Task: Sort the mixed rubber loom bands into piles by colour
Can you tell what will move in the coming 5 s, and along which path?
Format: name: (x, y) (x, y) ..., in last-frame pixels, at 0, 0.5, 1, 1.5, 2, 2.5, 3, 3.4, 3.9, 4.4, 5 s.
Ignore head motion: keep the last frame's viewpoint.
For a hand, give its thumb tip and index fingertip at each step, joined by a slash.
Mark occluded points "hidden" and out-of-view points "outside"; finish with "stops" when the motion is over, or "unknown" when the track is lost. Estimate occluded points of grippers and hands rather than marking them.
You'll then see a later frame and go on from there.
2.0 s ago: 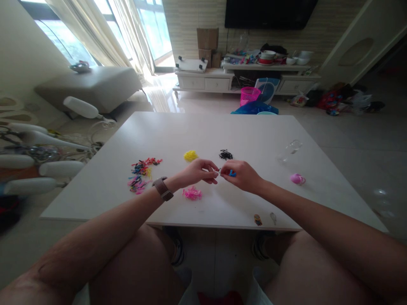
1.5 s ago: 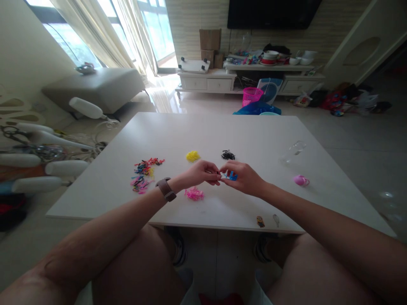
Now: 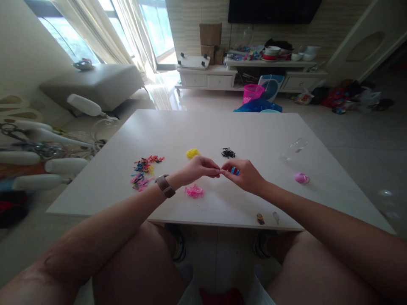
black loom band: (221, 170) (223, 164) (234, 156) hidden hidden hidden hidden hidden hidden hidden hidden
pink loom band: (220, 171) (207, 180) (197, 188) hidden hidden hidden hidden hidden hidden hidden hidden
red loom band: hidden hidden hidden hidden hidden hidden hidden hidden (203, 168) (222, 167) (215, 169)
small bunch of mixed loom bands: hidden hidden hidden hidden hidden hidden hidden (149, 161) (202, 167) (222, 168) (195, 154)
left hand: (223, 173)/(220, 173) (209, 182)/(208, 178) (196, 192)/(196, 190) (190, 176)/(190, 175) (147, 162)/(145, 160) (151, 167)/(148, 167) (151, 160)/(148, 162) (155, 161)/(151, 160) (203, 168)/(202, 168) (224, 169)/(222, 168) (197, 155)/(194, 153)
right hand: (221, 172)/(222, 174) (226, 167)/(226, 170) (236, 158)/(236, 161) (240, 150)/(239, 153) (242, 162)/(242, 161) (242, 163)/(242, 163) (242, 163)/(242, 163) (242, 164)/(242, 163) (218, 175)/(218, 173) (223, 168)/(222, 165) (215, 170)/(216, 171)

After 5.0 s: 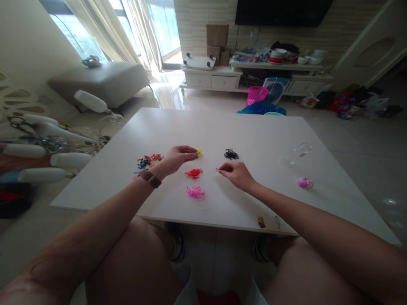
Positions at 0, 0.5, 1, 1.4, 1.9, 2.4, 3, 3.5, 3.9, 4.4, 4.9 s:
red loom band: (218, 170) (210, 164) hidden hidden hidden hidden hidden hidden hidden hidden hidden
small bunch of mixed loom bands: (198, 154) (201, 163) (215, 166) (213, 167) (220, 169) (201, 157) hidden hidden hidden hidden hidden
blue loom band: hidden hidden hidden hidden (220, 169) (231, 168) (237, 168) hidden hidden hidden hidden
small bunch of mixed loom bands: hidden hidden hidden hidden hidden hidden hidden hidden hidden (157, 160) (187, 160)
left hand: (201, 155)/(197, 154) (202, 163)/(199, 161) (216, 165)/(213, 165) (215, 166)/(211, 167) (224, 168)/(220, 168) (206, 158)/(202, 158) (194, 149)/(190, 149) (159, 153)/(157, 150) (155, 169)/(154, 164) (159, 162)/(158, 159) (188, 161)/(188, 159)
right hand: (217, 171)/(218, 173) (208, 167)/(207, 165) (220, 165)/(223, 164) (236, 170)/(237, 170) (218, 171)/(221, 172) (232, 167)/(234, 168) (236, 167)/(240, 170) (238, 164)/(241, 168) (238, 165)/(241, 170) (237, 166)/(240, 171) (233, 168)/(234, 172)

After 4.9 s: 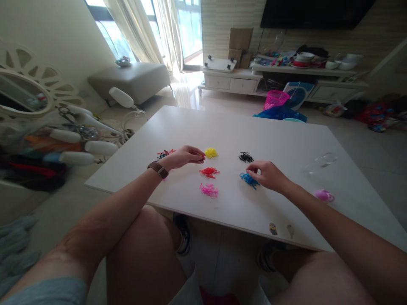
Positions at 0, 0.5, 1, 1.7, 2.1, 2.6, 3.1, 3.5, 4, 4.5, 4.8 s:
small bunch of mixed loom bands: (203, 158) (238, 173) (235, 173) (223, 166) (230, 180) (212, 171) (219, 174) (232, 179) (231, 174) (233, 170) (235, 173)
left hand: (205, 159)/(204, 157) (241, 177)/(239, 175) (238, 177)/(234, 175) (225, 172)/(224, 168) (227, 183)/(231, 184) (210, 176)/(212, 175) (217, 181)/(219, 176) (235, 185)/(235, 177) (231, 177)/(230, 175) (232, 172)/(231, 171) (236, 177)/(236, 174)
right hand: (248, 171)/(248, 175) (239, 173)/(238, 173) (243, 171)/(242, 171) (239, 171)/(239, 173) (236, 173)/(237, 173) (238, 170)/(240, 169) (236, 173)/(238, 174) (233, 182)/(232, 181) (239, 172)/(238, 174) stops

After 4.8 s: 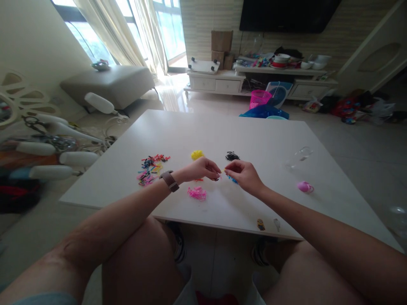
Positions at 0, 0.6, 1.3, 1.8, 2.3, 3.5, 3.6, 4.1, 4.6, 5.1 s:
black loom band: hidden hidden hidden hidden hidden (230, 162) (234, 160) (236, 155) hidden hidden
left hand: (222, 178)/(222, 175) (220, 174)/(219, 172) (196, 154)/(192, 150) (197, 152)/(192, 148) (206, 159)/(204, 151) (215, 177)/(217, 168) (214, 176)/(215, 168) (213, 170)/(212, 165) (195, 156)/(191, 155) (188, 155)/(189, 154)
right hand: (224, 171)/(225, 171) (223, 172)/(223, 171) (225, 183)/(222, 183) (222, 193)/(219, 191) (215, 200)/(207, 199) (230, 165)/(230, 165) (233, 161)/(234, 161) (236, 155)/(238, 154) (238, 163)/(237, 165) (239, 165)/(237, 166)

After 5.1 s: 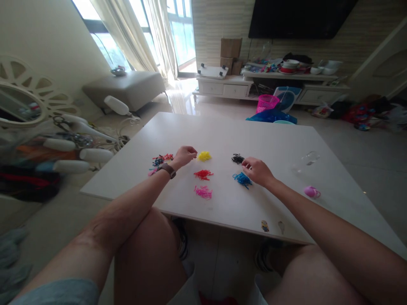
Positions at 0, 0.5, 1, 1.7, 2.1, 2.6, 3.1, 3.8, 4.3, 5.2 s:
left hand: (196, 155)/(197, 155) (165, 159)/(165, 156) (166, 159)/(163, 158) (160, 156)/(159, 157) (151, 158)/(151, 158) (154, 171)/(155, 166) (152, 170)/(153, 169) (156, 167)/(156, 165) (157, 167)/(157, 161) (155, 175)/(156, 170)

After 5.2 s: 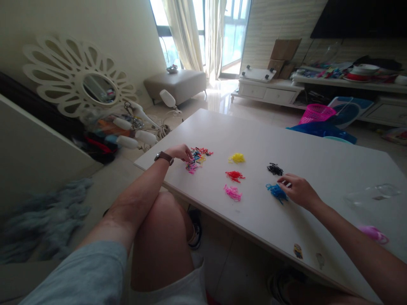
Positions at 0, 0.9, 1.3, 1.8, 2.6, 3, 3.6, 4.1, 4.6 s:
blue loom band: hidden hidden (250, 166) (260, 172) (259, 173) (261, 177) (273, 177) (280, 185) hidden
pink loom band: hidden (211, 152) (250, 163) (258, 169) (257, 171) (259, 176) (256, 173) (244, 178) (239, 188)
left hand: (190, 164)/(191, 161) (213, 151)/(211, 150) (252, 165)/(249, 163) (260, 173)/(257, 169) (262, 172)/(257, 170) (264, 174)/(258, 173) (261, 174)/(256, 172) (238, 185)/(238, 182) (236, 191)/(237, 188)
right hand: (280, 183)/(278, 185) (277, 181)/(274, 182) (264, 188)/(255, 176) (266, 185)/(260, 177) (270, 182)/(262, 175) (267, 186)/(257, 180) (278, 183)/(273, 184) (287, 188)/(283, 189) (287, 194)/(284, 194)

